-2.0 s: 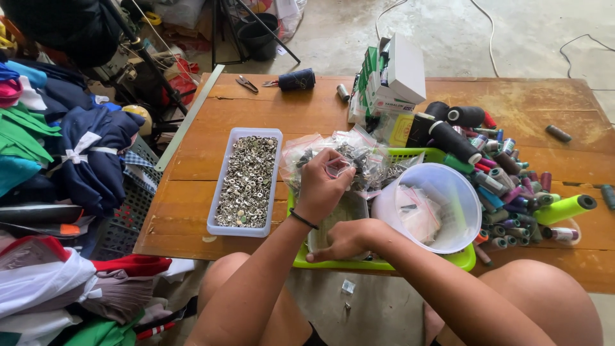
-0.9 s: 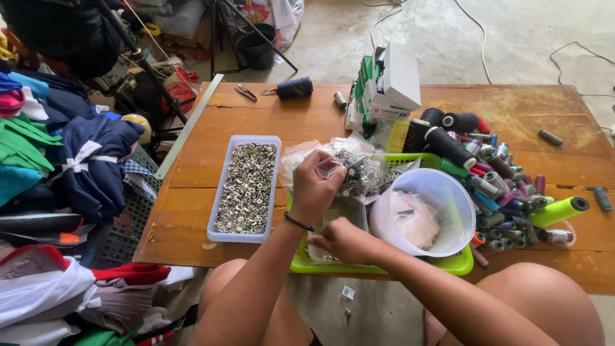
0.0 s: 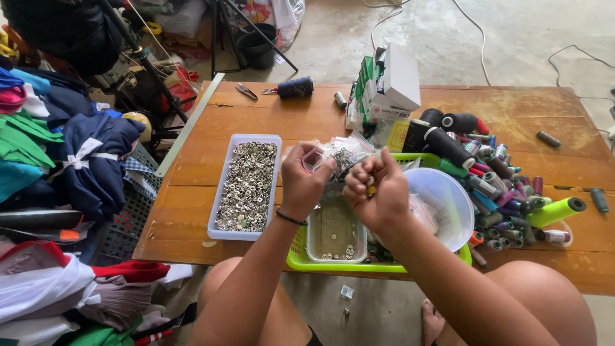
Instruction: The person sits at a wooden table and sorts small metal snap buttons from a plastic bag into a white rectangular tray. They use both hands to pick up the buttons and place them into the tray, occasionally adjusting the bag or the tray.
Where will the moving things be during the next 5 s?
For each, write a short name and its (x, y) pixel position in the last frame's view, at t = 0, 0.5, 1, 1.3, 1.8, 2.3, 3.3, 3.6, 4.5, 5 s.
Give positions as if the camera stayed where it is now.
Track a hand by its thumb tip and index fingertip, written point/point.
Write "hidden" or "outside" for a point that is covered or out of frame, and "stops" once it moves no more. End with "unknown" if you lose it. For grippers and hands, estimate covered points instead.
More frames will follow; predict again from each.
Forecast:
small clear zip bag: (313, 161) (360, 193) (361, 195) (361, 193) (320, 174) (329, 178) (338, 176) (341, 173) (349, 164) (317, 155)
handful of metal snap buttons: (370, 185) (390, 173) (381, 176) hidden hidden hidden hidden hidden hidden hidden
left hand: (332, 160)/(323, 155) (382, 200)/(369, 193) (382, 200)/(369, 191) (382, 201)/(373, 190) (323, 149)/(330, 143) (338, 164)/(337, 143) (346, 171)/(341, 169) (338, 165)/(335, 165) (337, 154)/(340, 132) (302, 137)/(291, 105)
right hand: (387, 148)/(370, 169) (415, 136)/(393, 159) (404, 140)/(387, 163) (399, 140)/(389, 162) (330, 210)/(327, 214) (350, 174)/(349, 166) (350, 167)/(351, 170) (350, 162)/(352, 165) (360, 157)/(362, 158) (326, 145)/(328, 143)

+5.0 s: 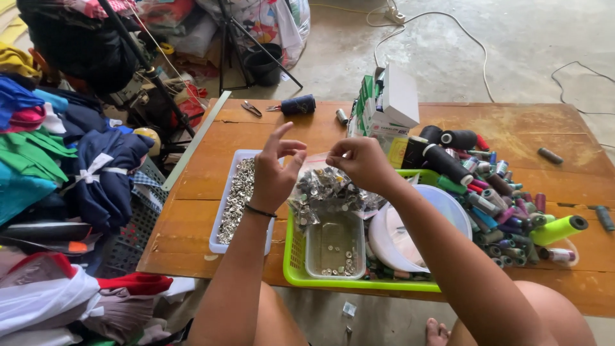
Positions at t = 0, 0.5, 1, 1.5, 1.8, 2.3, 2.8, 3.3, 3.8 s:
small clear zip bag: hidden hidden hidden hidden hidden (411, 210) (419, 216) (401, 181) (375, 197)
left hand: (304, 154)/(293, 124) (295, 153)/(290, 135) (310, 162)/(308, 153) (332, 178)/(332, 168) (339, 181)/(341, 171) (348, 187)/(350, 180) (356, 192)/(361, 187) (383, 207)/(378, 187) (369, 201)/(365, 214)
right hand: (327, 162)/(329, 159) (327, 156)/(327, 159) (336, 178)/(329, 174) (407, 223)/(402, 218) (403, 226)/(395, 213) (416, 210)/(408, 205) (417, 205)/(420, 202) (429, 178)/(429, 174) (375, 215)/(392, 168)

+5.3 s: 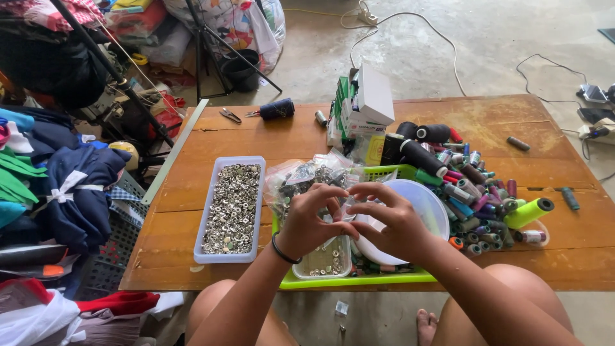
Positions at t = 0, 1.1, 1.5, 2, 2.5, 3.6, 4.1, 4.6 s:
small clear zip bag: (344, 210) (340, 214) (302, 183) (311, 190) (315, 193) (317, 196) stops
left hand: (357, 234)/(347, 199) (349, 223)/(348, 211) (324, 180)/(313, 182) (331, 188)/(320, 190) (333, 191)/(325, 192) (333, 193)/(321, 197) (336, 194)/(326, 198) (336, 196)/(329, 197)
right hand: (351, 223)/(347, 214) (362, 215)/(342, 215) (331, 267)/(328, 269) (322, 259)/(326, 259) (321, 265)/(329, 267) (305, 291)/(346, 274) (299, 275)/(338, 278) (322, 268)/(324, 270)

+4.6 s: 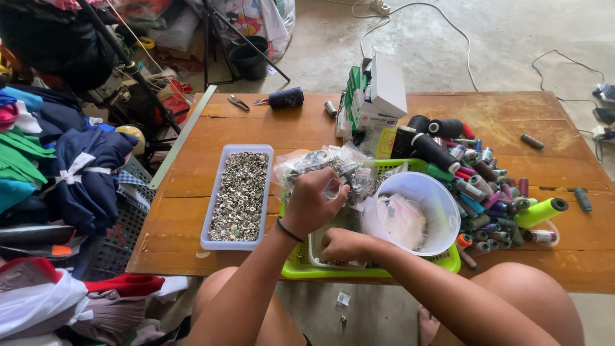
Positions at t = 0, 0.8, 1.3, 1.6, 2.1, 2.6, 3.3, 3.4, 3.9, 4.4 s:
small clear zip bag: (330, 189) (322, 183) (323, 180) (346, 193) (345, 193) (346, 194) (302, 169) stops
left hand: (345, 187)/(339, 188) (340, 181)/(333, 182) (344, 186)/(337, 179) (365, 204)/(356, 196) (364, 202)/(355, 197) (362, 203)/(354, 194) (320, 164)/(314, 167) stops
right hand: (327, 259)/(328, 262) (309, 240)/(308, 236) (378, 156)/(366, 160) (377, 149)/(361, 154) (369, 158)/(350, 160) (360, 164)/(336, 163) (344, 230)/(338, 233) (335, 234)/(334, 239) (329, 252)/(327, 247) (331, 248)/(331, 250)

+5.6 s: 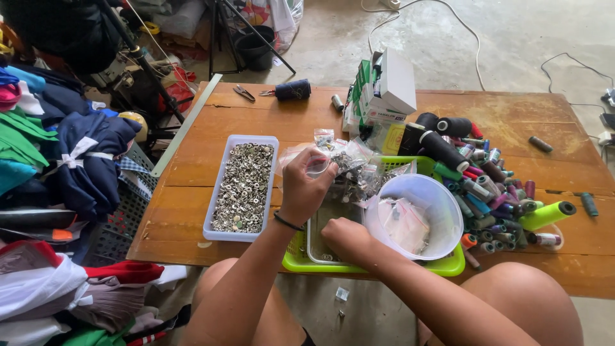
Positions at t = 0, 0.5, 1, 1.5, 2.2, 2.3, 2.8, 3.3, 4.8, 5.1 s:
small clear zip bag: (316, 166) (310, 164) (327, 172) (325, 170) (299, 158) (299, 157) (301, 158) (309, 162) stops
left hand: (335, 163)/(329, 163) (329, 160)/(324, 161) (349, 174)/(340, 170) (351, 175)/(347, 162) (322, 157)/(312, 152) (322, 156)/(312, 152) (323, 157)/(315, 154) (334, 165)/(325, 160) stops
right hand: (334, 242)/(336, 243) (336, 241)/(337, 243) (352, 178)/(354, 183) (357, 167)/(357, 171) (336, 244)/(340, 240) (337, 240)/(341, 239) (340, 237)/(339, 239) (349, 199)/(350, 202) (324, 257)/(323, 258) (327, 257)/(328, 256)

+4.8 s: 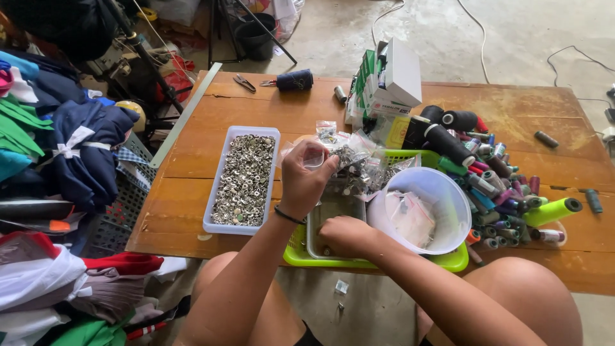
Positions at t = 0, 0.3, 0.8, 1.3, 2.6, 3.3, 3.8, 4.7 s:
small clear zip bag: (313, 157) (310, 158) (308, 156) (323, 164) (346, 179) (348, 178) (272, 173) (230, 175)
left hand: (337, 157)/(329, 155) (334, 156)/(327, 154) (332, 155)/(325, 153) (345, 166)/(340, 160) (371, 189)/(366, 176) (372, 191)/(373, 171) (302, 175)/(290, 169) (251, 178)/(240, 172)
right hand: (325, 251)/(324, 252) (328, 251)/(329, 250) (325, 230)/(330, 231) (351, 167)/(352, 164) (368, 175)/(356, 182) (365, 172)/(359, 175) (315, 186)/(312, 188) (262, 206)/(262, 201)

